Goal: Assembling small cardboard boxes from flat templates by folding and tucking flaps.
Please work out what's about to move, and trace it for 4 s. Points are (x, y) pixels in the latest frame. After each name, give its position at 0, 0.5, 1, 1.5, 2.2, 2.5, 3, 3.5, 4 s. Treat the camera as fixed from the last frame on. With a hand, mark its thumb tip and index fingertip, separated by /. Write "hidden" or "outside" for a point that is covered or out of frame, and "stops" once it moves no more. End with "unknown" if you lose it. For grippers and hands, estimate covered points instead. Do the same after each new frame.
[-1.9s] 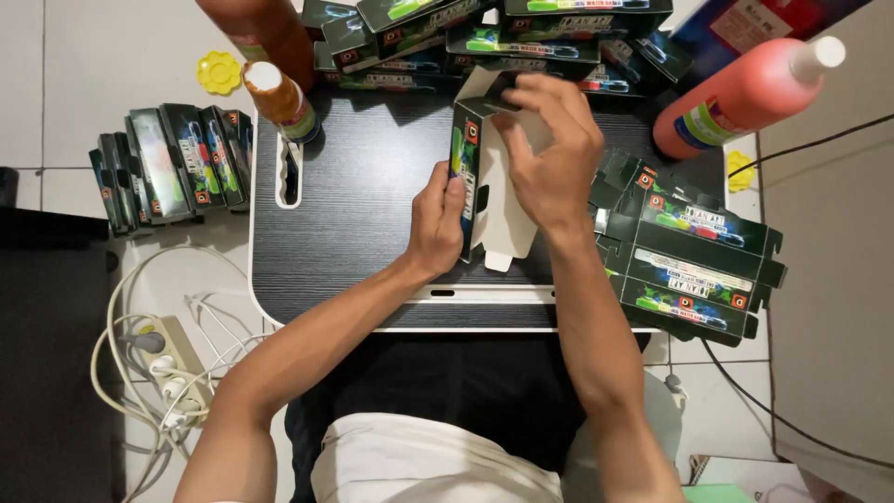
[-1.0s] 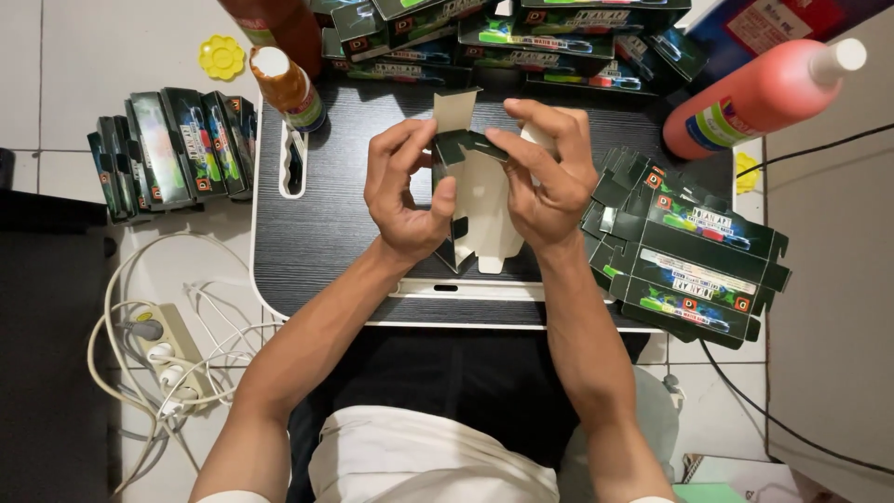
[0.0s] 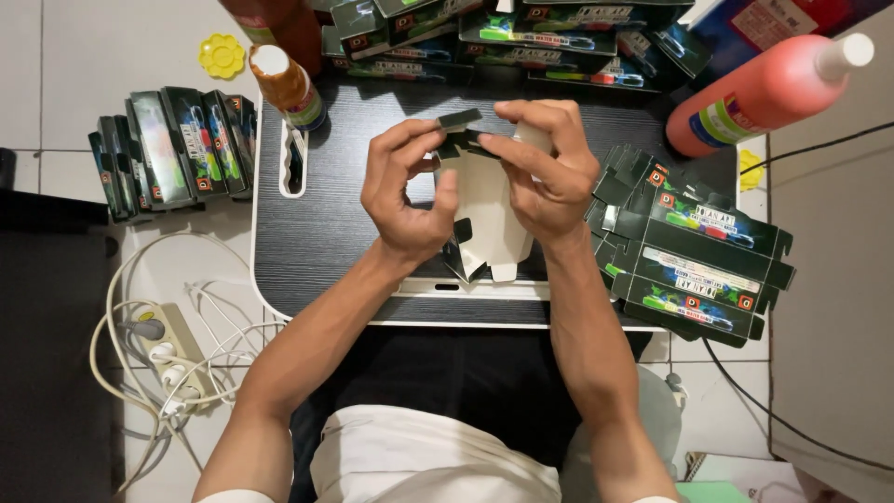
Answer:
dark green printed cardboard box: (481, 198) (479, 205) (481, 205) (482, 206) (487, 216) (488, 216) (510, 179) (537, 128) (549, 117)
left hand: (456, 166)/(438, 125) (425, 156)/(424, 138) (451, 163)/(455, 136) (459, 174)/(460, 145) (466, 183)/(463, 157) (468, 189)/(423, 124) (485, 206)/(470, 186) (471, 185)/(452, 148) (475, 184)/(459, 146)
right hand: (495, 136)/(476, 145) (490, 136)/(470, 143) (487, 143)/(488, 145) (492, 146)/(484, 153) (493, 159)/(480, 170) (486, 163)/(473, 177) (525, 139)/(524, 133) (553, 149)/(556, 160) (637, 96)/(638, 95)

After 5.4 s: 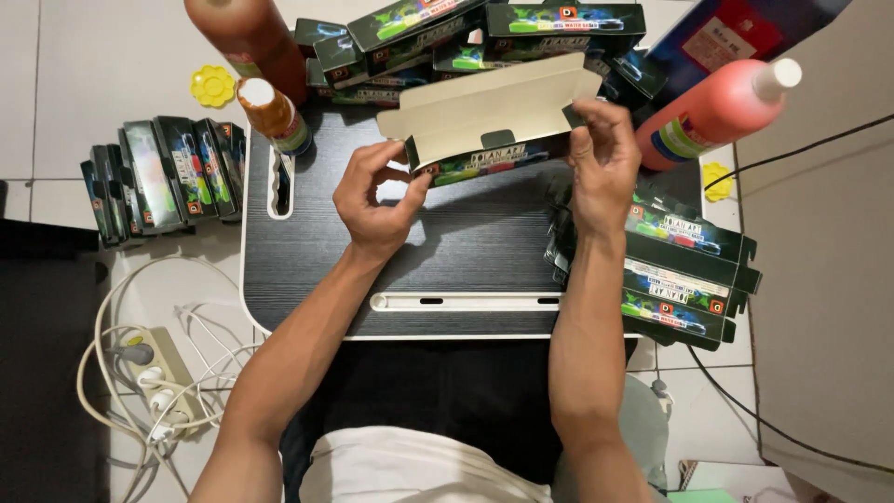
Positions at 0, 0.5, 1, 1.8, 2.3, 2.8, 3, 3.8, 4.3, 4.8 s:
dark green printed cardboard box: (489, 126) (485, 125) (496, 120) (500, 132) (496, 137) (498, 142) (498, 152) (488, 156) stops
left hand: (431, 170)/(400, 139) (424, 169)/(395, 139) (423, 157)/(406, 131) (437, 181)/(418, 155) (440, 188)/(419, 157) (445, 196)/(423, 160) (449, 195)/(427, 159) (439, 190)/(427, 170) (441, 193)/(429, 172) (441, 198)/(429, 175)
right hand: (575, 122)/(578, 105) (577, 125)/(563, 112) (593, 128)/(580, 108) (582, 116)/(574, 106) (572, 124)/(564, 111) (561, 119)/(566, 120) (568, 125)/(569, 130) (431, 185)/(443, 192) (432, 182)/(440, 192) (427, 187)/(430, 197)

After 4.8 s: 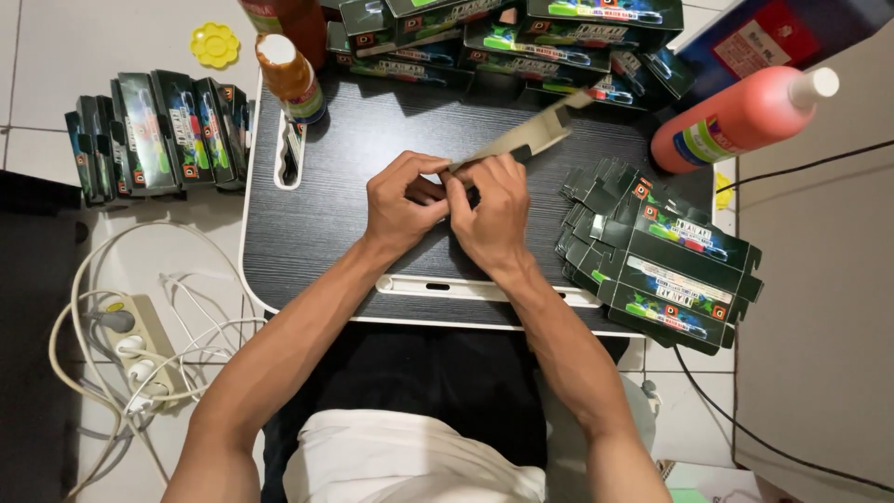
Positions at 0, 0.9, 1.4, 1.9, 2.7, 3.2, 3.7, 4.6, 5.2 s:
dark green printed cardboard box: (514, 142) (509, 139) (508, 136) (494, 141) (481, 147) (480, 158) (476, 147) (480, 154) (478, 157)
left hand: (457, 186)/(449, 161) (453, 185)/(443, 149) (453, 189)/(445, 148) (435, 175)/(423, 136) (410, 146)/(404, 135) (412, 144)/(419, 132) (410, 136)/(397, 138) (416, 141)/(412, 127) (419, 146)/(418, 143)
right hand: (447, 172)/(450, 183) (444, 168)/(453, 184) (442, 170)/(455, 187) (570, 143)/(604, 123) (556, 151)/(568, 140) (545, 152)/(558, 166) (535, 150)/(548, 156) (539, 150)/(547, 142) (485, 173)/(545, 153)

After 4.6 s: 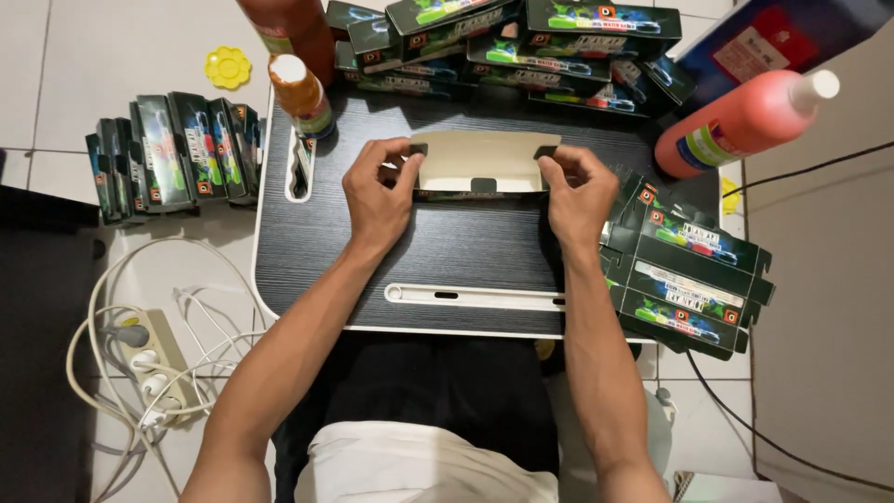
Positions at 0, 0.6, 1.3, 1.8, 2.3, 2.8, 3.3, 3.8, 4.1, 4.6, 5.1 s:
dark green printed cardboard box: (482, 166) (480, 169) (479, 167) (476, 171) (471, 170) (476, 176) (471, 173) (474, 173) (478, 177) (193, 112) (230, 133)
left hand: (419, 155)/(414, 142) (422, 160)/(421, 157) (473, 199)/(422, 155) (430, 160)/(411, 148) (419, 165)/(413, 147) (431, 170)/(420, 151) (421, 172)/(414, 153) (427, 185)/(417, 163) (428, 192)/(420, 173) (182, 158)/(142, 159) (263, 173)/(241, 178)
right hand: (540, 161)/(548, 152) (487, 185)/(546, 163) (538, 152)/(567, 161) (523, 174)/(540, 157) (520, 180)/(539, 156) (520, 175)/(532, 155) (526, 180)/(526, 167) (523, 183)/(535, 163) (540, 161)/(543, 160) (529, 161)/(530, 159) (522, 164)/(526, 161)

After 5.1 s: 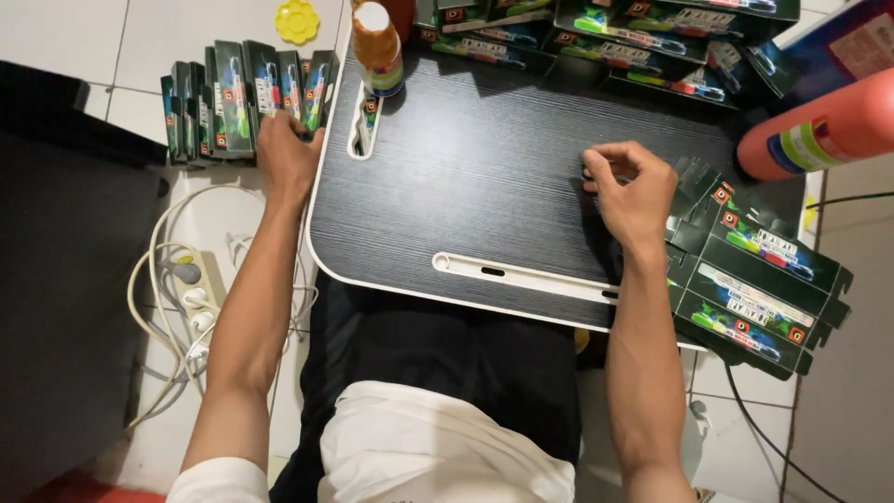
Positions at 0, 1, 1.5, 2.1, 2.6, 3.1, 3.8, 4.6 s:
flat cardboard box template, dark print with white back: (754, 281) (754, 281) (754, 281) (771, 272) (804, 216) (530, 184) (496, 162) (497, 155)
left hand: (320, 134)/(299, 136) (553, 179)/(538, 160) (537, 175)/(526, 175) (538, 172)/(527, 174) (534, 176)/(529, 170) (491, 134)/(480, 120) (531, 220)/(515, 217) (538, 212)/(508, 192)
right hand: (590, 153)/(594, 150) (573, 168)/(582, 162) (671, 295)/(732, 250) (726, 305)/(719, 302) outside (625, 206)/(652, 177) (551, 208)/(566, 191) (535, 204)/(556, 188)

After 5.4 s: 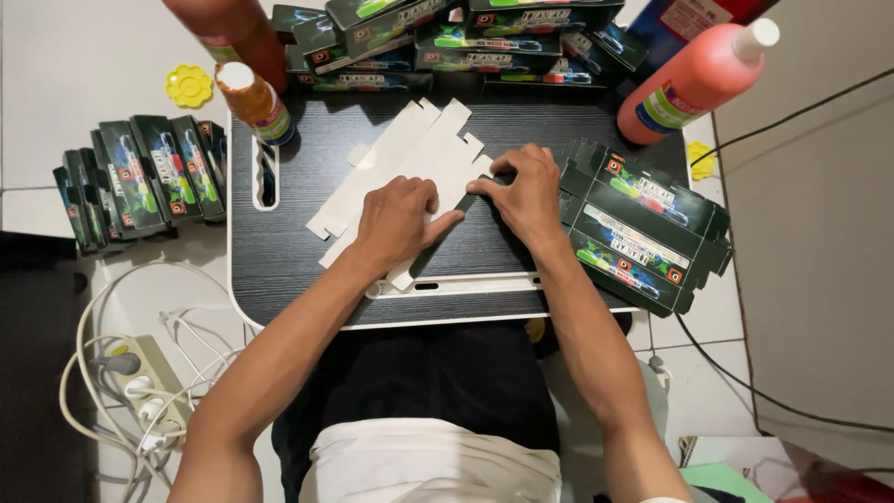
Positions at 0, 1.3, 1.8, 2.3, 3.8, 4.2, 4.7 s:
left hand: (456, 215)/(427, 213) (444, 244)/(432, 219) (459, 233)/(434, 216) (444, 258)/(430, 214) (475, 214)/(440, 192) (464, 230)/(435, 202) (463, 231)/(433, 206)
right hand: (466, 189)/(493, 175) (474, 183)/(495, 172) (465, 192)/(493, 167) (464, 192)/(492, 167) (467, 182)/(494, 164) (469, 181)/(496, 162) (483, 162)/(499, 160)

